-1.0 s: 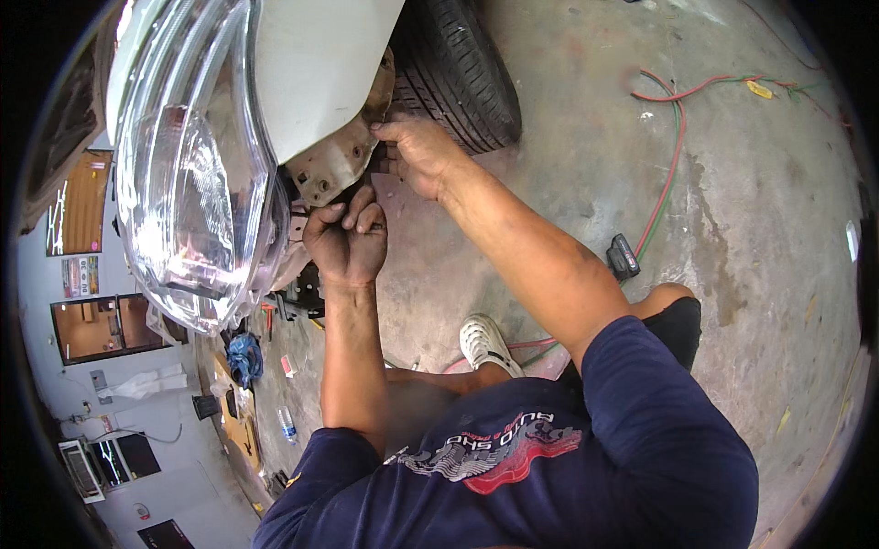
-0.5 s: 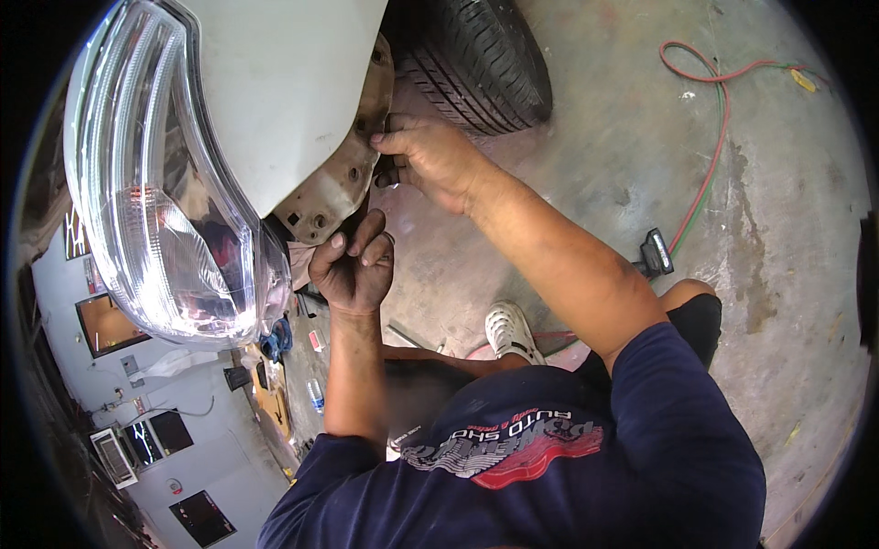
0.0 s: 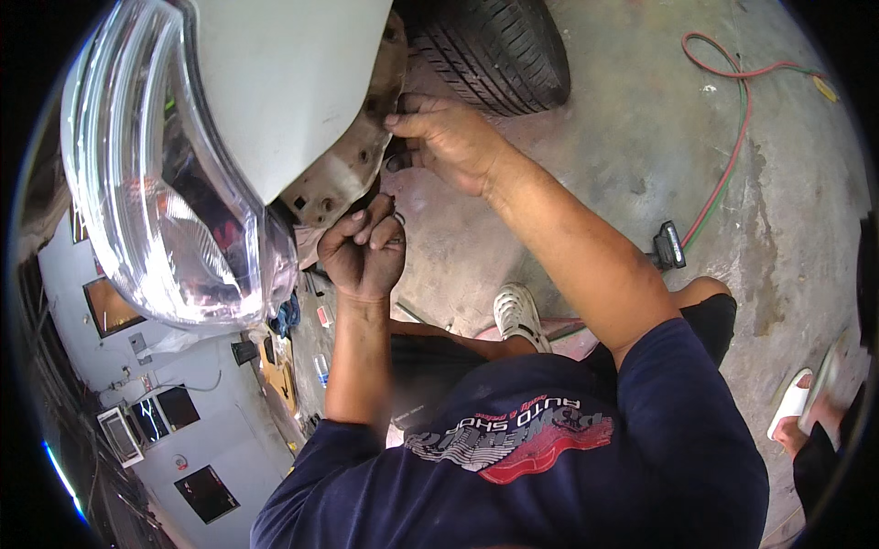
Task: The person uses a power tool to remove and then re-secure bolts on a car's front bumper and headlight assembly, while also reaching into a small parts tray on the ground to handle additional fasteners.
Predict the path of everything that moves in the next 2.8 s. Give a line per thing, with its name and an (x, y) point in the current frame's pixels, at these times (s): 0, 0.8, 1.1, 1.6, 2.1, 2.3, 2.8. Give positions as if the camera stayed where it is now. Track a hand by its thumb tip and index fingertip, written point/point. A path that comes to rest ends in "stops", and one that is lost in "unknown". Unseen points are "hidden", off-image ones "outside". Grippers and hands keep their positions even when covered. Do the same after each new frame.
small metal socket wrench: (369, 189) (384, 189) (380, 183) (385, 171) (391, 166) (390, 174) (382, 346)
left hand: (358, 221)/(356, 171) (361, 201)/(358, 169) (367, 209)/(364, 171) (370, 185)/(378, 160) (373, 196)/(378, 160) (382, 205)/(381, 176) (390, 347)/(390, 340)
right hand: (387, 118)/(372, 118) (382, 144)/(369, 139) (386, 140)/(366, 130) (373, 146)/(371, 151) (405, 157)/(388, 151) (485, 152)/(475, 140) (496, 62)/(476, 18)

